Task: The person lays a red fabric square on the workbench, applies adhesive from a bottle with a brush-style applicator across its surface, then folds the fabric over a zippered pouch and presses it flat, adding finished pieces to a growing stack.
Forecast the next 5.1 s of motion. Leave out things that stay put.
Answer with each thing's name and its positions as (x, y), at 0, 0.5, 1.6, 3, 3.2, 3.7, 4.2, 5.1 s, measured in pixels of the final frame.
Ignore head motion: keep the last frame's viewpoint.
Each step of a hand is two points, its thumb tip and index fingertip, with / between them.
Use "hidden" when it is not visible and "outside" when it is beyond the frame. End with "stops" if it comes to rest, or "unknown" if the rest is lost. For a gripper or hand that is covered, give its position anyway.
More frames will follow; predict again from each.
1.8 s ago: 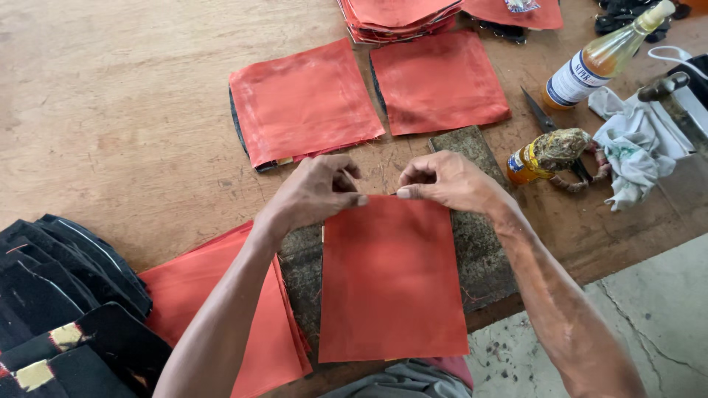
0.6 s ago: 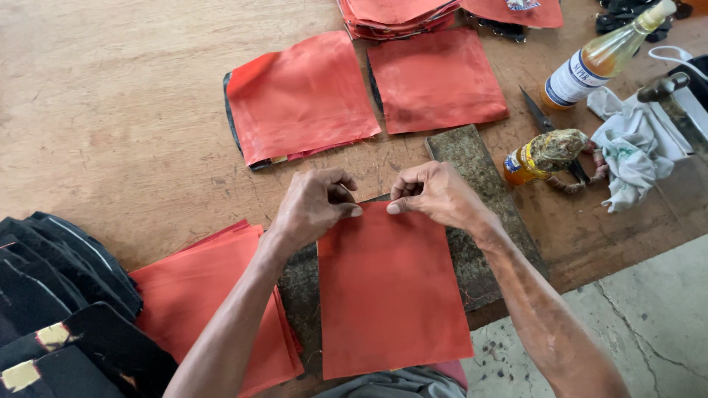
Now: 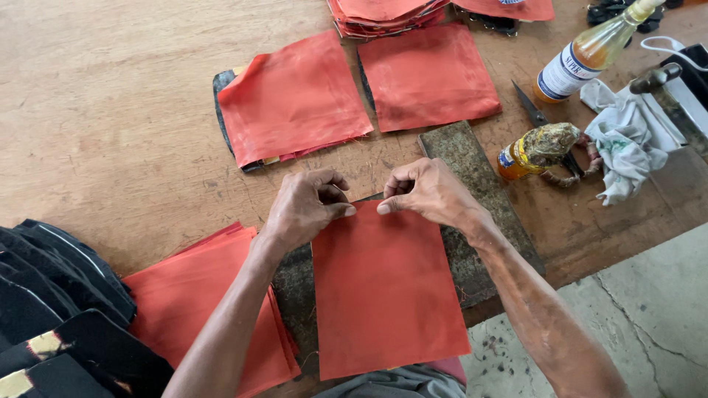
red fabric square panel: (386, 287) (375, 291) (406, 305) (394, 320) (392, 321) (381, 331) (394, 322) (406, 321)
left hand: (349, 209)/(343, 190) (340, 217)/(336, 195) (379, 241)/(375, 217) (365, 251)/(360, 228) (361, 253)/(357, 232) (348, 261)/(347, 245) (368, 285)/(381, 264) (424, 285)/(409, 262)
right hand: (381, 211)/(393, 202) (372, 217)/(384, 210) (404, 242)/(413, 234) (391, 253)/(399, 247) (387, 254)/(396, 249) (376, 263)/(387, 254) (390, 256)/(401, 247) (404, 217)/(410, 233)

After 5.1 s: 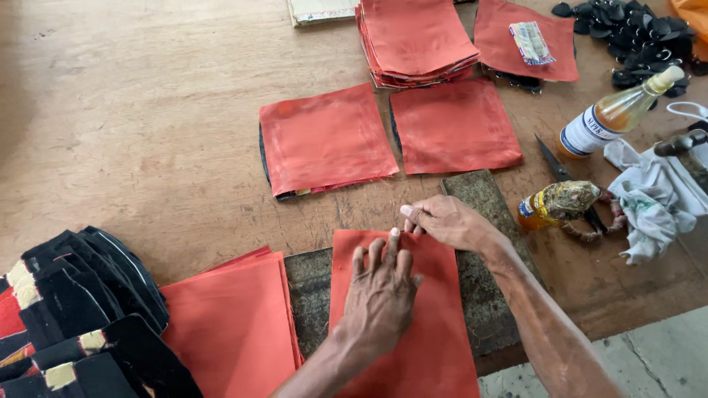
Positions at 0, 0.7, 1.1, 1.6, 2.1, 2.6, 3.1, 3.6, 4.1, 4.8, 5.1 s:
red fabric square panel: (400, 314) (400, 325) (406, 324) (407, 317) (403, 318) (406, 319) (407, 313) (407, 313) (422, 302) (431, 297) (414, 296)
left hand: (419, 274)/(405, 250) outside (379, 272)/(371, 237) (358, 363)/(366, 296) (370, 391)/(391, 345) (386, 391)/(414, 346) unknown
right hand: (403, 209)/(410, 228) (404, 228)/(416, 247) (413, 227)/(419, 236) (452, 230)/(441, 239) (421, 247)/(424, 239) (416, 246)/(421, 234) (415, 239)/(421, 226) (413, 240)/(421, 227) (426, 235)/(441, 212) (483, 218)/(474, 214) (495, 216)/(483, 214)

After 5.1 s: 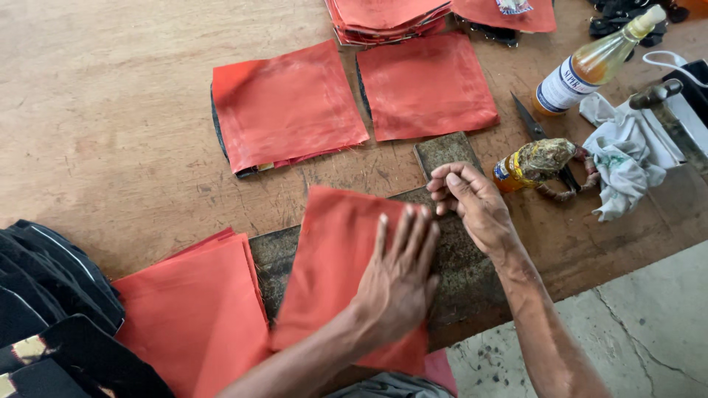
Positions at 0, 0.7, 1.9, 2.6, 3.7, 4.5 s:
red fabric square panel: (356, 279) (328, 311) (326, 292) (329, 291) (337, 299) (345, 292)
left hand: (436, 280)/(435, 222) (390, 376)/(398, 311) (380, 320)/(365, 253) (382, 321)/(370, 247) (390, 359)/(391, 287) (415, 377)/(429, 335)
right hand: (449, 179)/(437, 177) (378, 228)/(380, 222) (365, 216)/(372, 197) (367, 213)/(371, 194) (422, 282)/(412, 247) (402, 214)/(405, 166)

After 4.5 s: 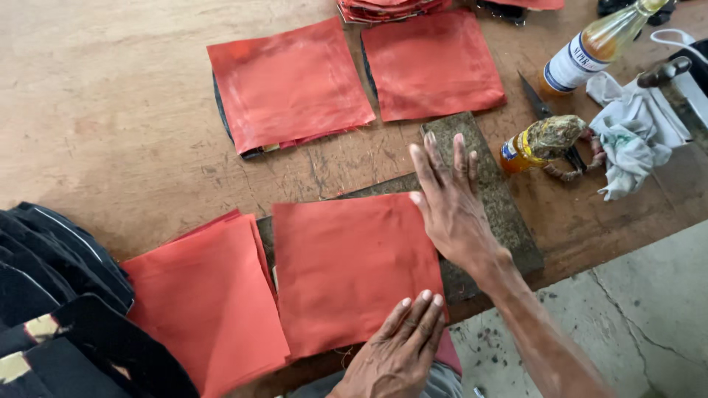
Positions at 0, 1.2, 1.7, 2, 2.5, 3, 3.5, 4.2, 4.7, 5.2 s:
red fabric square panel: (354, 271) (379, 247) (379, 258) (376, 259) (373, 274) (367, 276) (375, 296) (386, 290) stops
left hand: (424, 351)/(437, 311) (382, 353)/(379, 306) (361, 356)/(374, 327) (355, 358)/(368, 333) (363, 377)/(379, 350) (355, 365)/(375, 332) (358, 363)/(379, 327) (394, 356)/(404, 322) (393, 357)/(403, 323) (377, 264)/(388, 219)
right hand: (411, 193)/(415, 145) (494, 234)/(532, 192) (409, 177)/(405, 151) (398, 172)/(393, 157) (392, 180)/(382, 161) (381, 184)/(384, 184) (378, 213)/(383, 182) (387, 191)/(392, 175) stops

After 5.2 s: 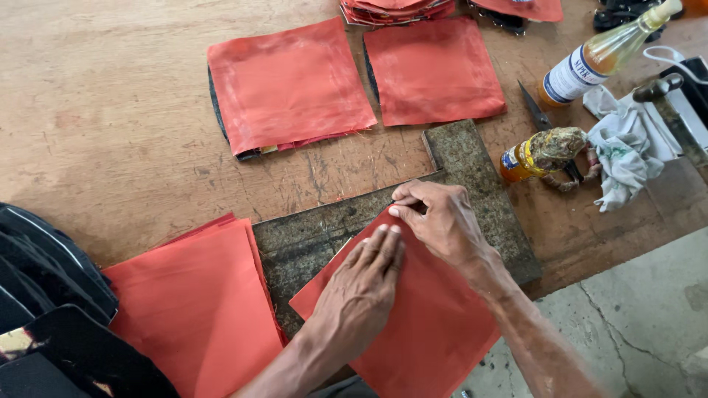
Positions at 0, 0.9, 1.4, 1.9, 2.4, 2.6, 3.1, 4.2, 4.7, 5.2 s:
red fabric square panel: (396, 316) (423, 272) (421, 285) (419, 289) (422, 283) (422, 282) (422, 279) (430, 277) (429, 269) (445, 267)
left hand: (384, 286)/(397, 239) (403, 245)/(372, 195) (446, 380)/(428, 286) (405, 281)/(400, 229) (401, 216)/(393, 208) (404, 214)/(393, 205) (404, 206)/(395, 199) (416, 273)/(425, 238) (408, 265)/(422, 221) (415, 250)/(386, 186)
right hand: (391, 210)/(398, 194) (477, 221)/(469, 202) (433, 228)/(424, 214) (418, 227)/(425, 214) (432, 222)/(438, 202) (432, 220)/(440, 198) (432, 214)/(439, 196) (437, 226)/(442, 209) (434, 257)/(433, 216) (453, 251)/(473, 195)

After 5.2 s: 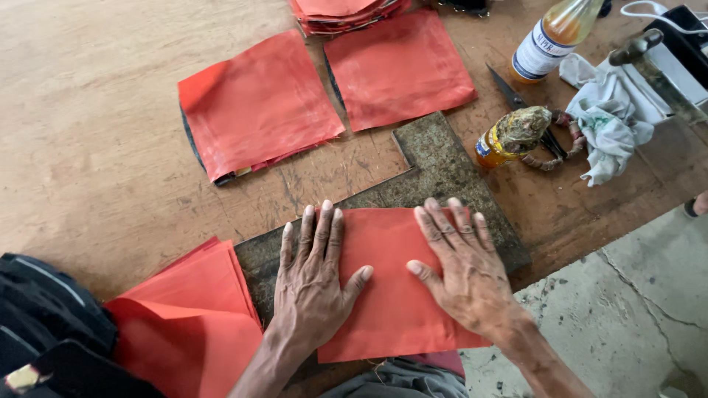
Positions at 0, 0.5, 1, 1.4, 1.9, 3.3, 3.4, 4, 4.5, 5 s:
red fabric square panel: (400, 281) (405, 276) (376, 273) (379, 269) (326, 295) (318, 294) (317, 295) (319, 296) (335, 285) (352, 304)
left hand: (370, 268)/(334, 210) (349, 318)/(331, 298) (330, 327)/(298, 290) (322, 313)/(300, 279) (345, 220)/(338, 204) (317, 386)/(332, 352) (319, 385)/(333, 353) (339, 369)/(338, 338) (393, 282)/(369, 216) (432, 297)/(405, 227)
right hand: (409, 263)/(423, 206) (461, 272)/(457, 232) (399, 331)/(405, 294) (422, 239)/(426, 206) (411, 314)/(416, 268) (352, 208)/(357, 194) (350, 208)/(356, 196) (351, 212)/(357, 201) (388, 168)/(389, 154) (420, 208)/(420, 192)

